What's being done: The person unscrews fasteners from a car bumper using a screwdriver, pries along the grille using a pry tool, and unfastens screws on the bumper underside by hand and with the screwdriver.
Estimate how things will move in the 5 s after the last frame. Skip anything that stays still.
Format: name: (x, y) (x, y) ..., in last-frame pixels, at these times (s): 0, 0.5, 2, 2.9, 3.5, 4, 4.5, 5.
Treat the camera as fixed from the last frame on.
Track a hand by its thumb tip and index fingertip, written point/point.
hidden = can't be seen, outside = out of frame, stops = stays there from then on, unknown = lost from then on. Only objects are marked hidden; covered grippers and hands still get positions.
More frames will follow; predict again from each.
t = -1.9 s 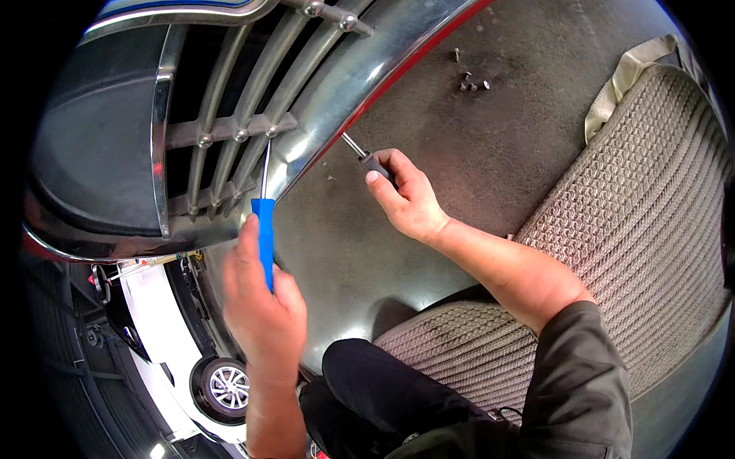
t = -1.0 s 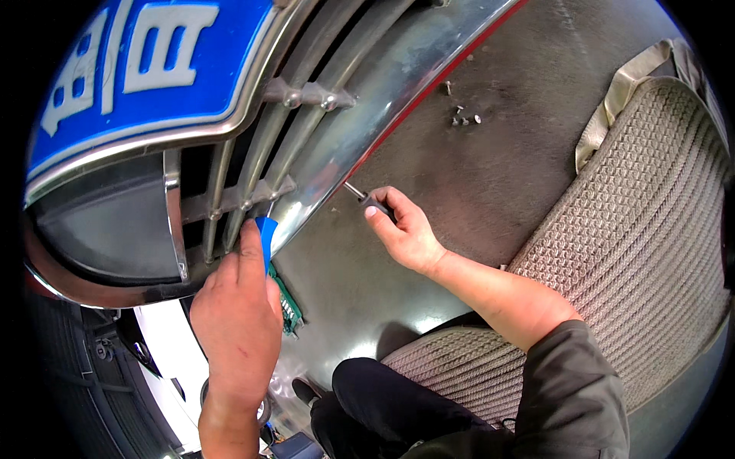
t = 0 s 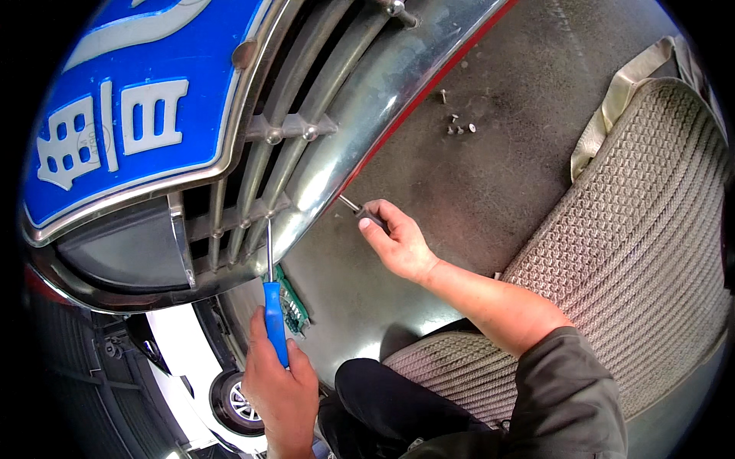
blue-handled pry tool: (272, 291) (285, 299) (305, 252) (284, 212) (301, 186) (280, 214) (283, 227) (257, 229)
black-handled screwdriver: (363, 213) (364, 213) (364, 214) (363, 213) (365, 209) (362, 213) (350, 217) (340, 209)
left hand: (289, 345)/(256, 305) (310, 347)/(274, 314) (342, 311)/(330, 279) (250, 288)/(240, 245) (320, 275)/(281, 248) (275, 272)/(251, 246) (291, 266)/(267, 241) (258, 269)/(239, 246)
right hand: (364, 224)/(363, 217) (365, 224)/(364, 220) (364, 224)/(363, 220) (364, 221)/(362, 218) (365, 218)/(362, 204) (364, 220)/(360, 209) (350, 223)/(350, 213) (344, 214)/(350, 208)

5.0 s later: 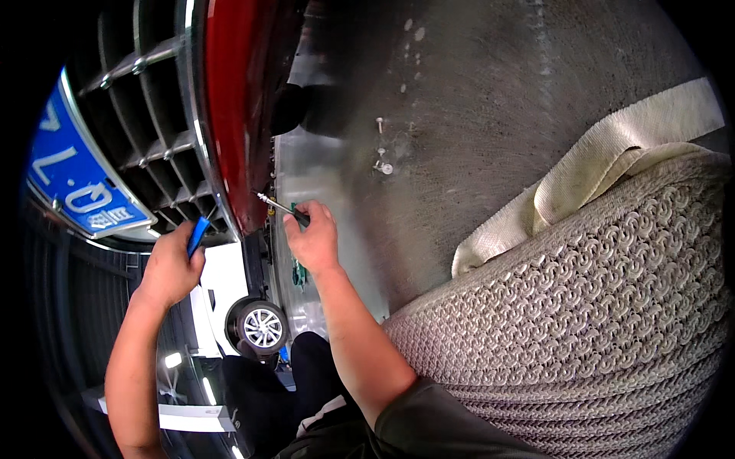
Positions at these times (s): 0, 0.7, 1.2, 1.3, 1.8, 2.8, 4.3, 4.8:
black-handled screwdriver: (288, 210) (283, 212) (278, 217) stops
right hand: (289, 215)/(300, 210) (287, 217)/(296, 210) (282, 225)/(293, 214) (281, 228)/(292, 216) (279, 229)/(289, 218) (280, 226)/(289, 219) (286, 220)/(296, 210) (286, 228)/(295, 223)

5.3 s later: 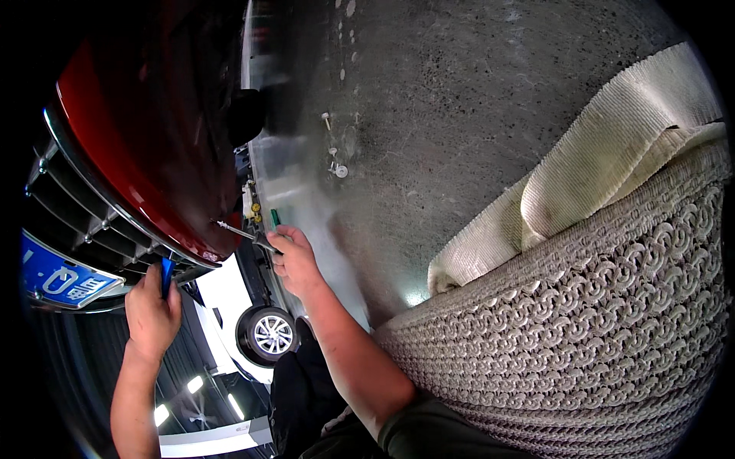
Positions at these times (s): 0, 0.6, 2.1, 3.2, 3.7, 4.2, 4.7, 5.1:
black-handled screwdriver: (253, 239) (253, 234) (261, 221) (258, 221) (260, 221) (259, 216) (260, 214) (257, 221)
right hand: (271, 231)/(273, 234) (279, 227)/(276, 228) (280, 213)/(282, 211) (282, 214)/(280, 214) (278, 206)/(280, 206) (278, 204)/(282, 199) (277, 205)/(283, 197) (272, 208)/(277, 212)

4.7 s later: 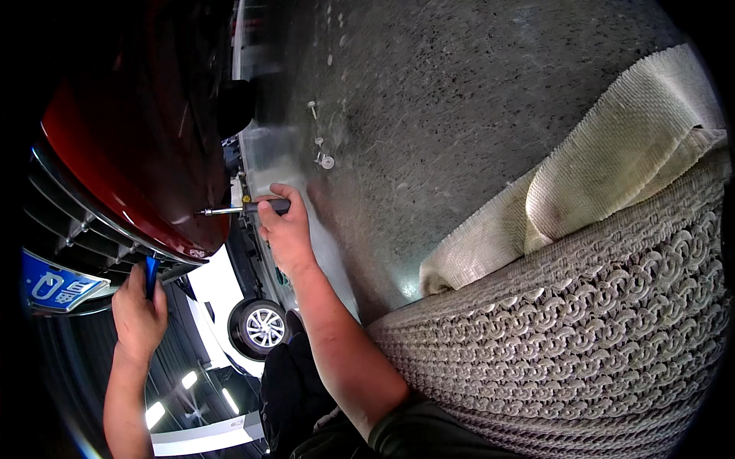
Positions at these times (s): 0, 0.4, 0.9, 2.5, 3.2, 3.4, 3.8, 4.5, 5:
right hand: (264, 199)/(270, 189) (259, 202)/(264, 205) (262, 200)/(263, 207) (260, 207)/(268, 207) (261, 202)/(265, 206) (260, 202)/(264, 206) (264, 206)/(272, 197) (261, 202)/(267, 204) (270, 197)/(278, 198)

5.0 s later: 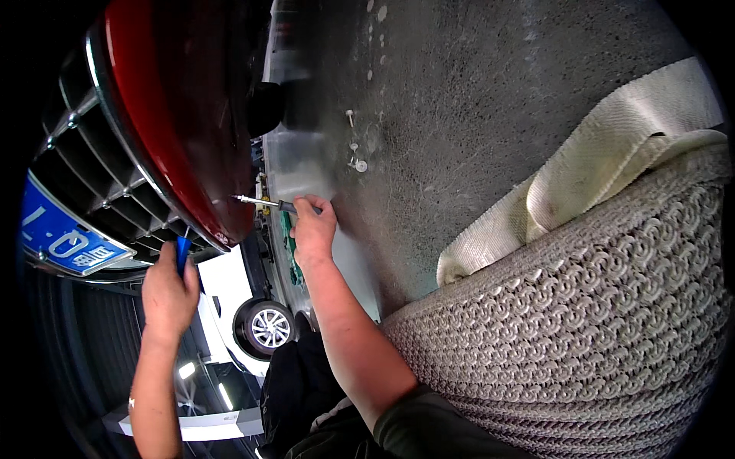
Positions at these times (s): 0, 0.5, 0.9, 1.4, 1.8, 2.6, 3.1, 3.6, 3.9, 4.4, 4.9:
blue-handled pry tool: (183, 246) (203, 279) (253, 343) (272, 348) (277, 340) (276, 339) (278, 338) (278, 335) (281, 335) (283, 334) (286, 323)
black-handled screwdriver: (280, 204) (295, 228) (265, 260) (263, 238) (272, 233) (267, 232) (268, 232) (274, 236) stops
left hand: (186, 263)/(175, 251) (214, 291)/(215, 294) (265, 349)/(266, 351) (281, 355)/(279, 356) (285, 348)/(282, 350) (285, 347)/(280, 349) (287, 346)/(282, 347) (286, 344)/(282, 343) (289, 344)/(283, 344) (292, 342)/(286, 343) (293, 332)/(291, 336)
right hand: (297, 196)/(304, 198) (303, 205)/(306, 198) (246, 214)/(237, 194) (237, 199)/(222, 182) (247, 198)/(228, 183) (243, 192)/(221, 174) (242, 190)/(222, 172) (241, 202)/(225, 188) (240, 203)/(225, 189) (243, 204)/(224, 186) (244, 209)/(223, 192)

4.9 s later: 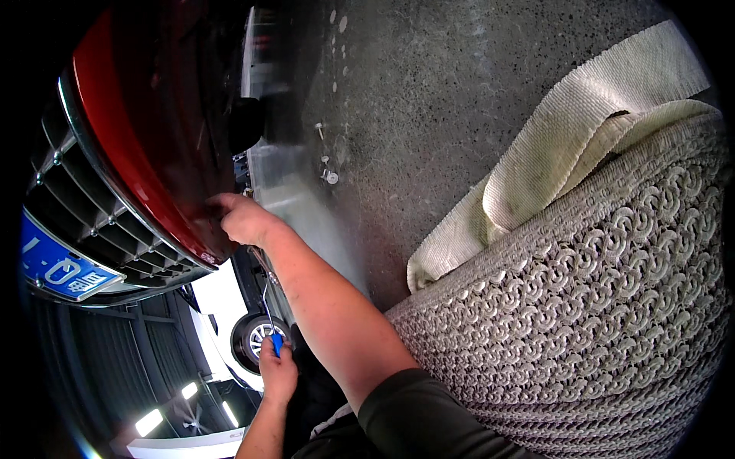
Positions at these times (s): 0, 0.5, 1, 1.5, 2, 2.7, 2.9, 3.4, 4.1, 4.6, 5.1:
blue-handled pry tool: (276, 336) (296, 334) hidden hidden hidden (316, 285) stops
black-handled screwdriver: (261, 256) (266, 269) (282, 274) hidden hidden (260, 256) (243, 252) hidden hidden hidden (252, 240)
left hand: (285, 345)/(284, 349) (310, 329)/(309, 323) (330, 327)/(323, 310) (213, 281)/(193, 261) (220, 248)/(203, 246) (218, 258)/(207, 238) (208, 264)/(197, 249) (210, 275)/(203, 275) (196, 297)/(190, 289) (193, 300)/(183, 285) (193, 294)/(184, 283)
right hand: (228, 227)/(206, 212) (255, 219)/(258, 214) (269, 227)/(274, 224) (272, 226)/(276, 221) (272, 228)/(276, 224) (265, 199)/(264, 201) (236, 201)/(230, 203) (218, 209)/(224, 220) (216, 223)/(225, 221) (214, 217)/(223, 217) (218, 224)/(226, 227)

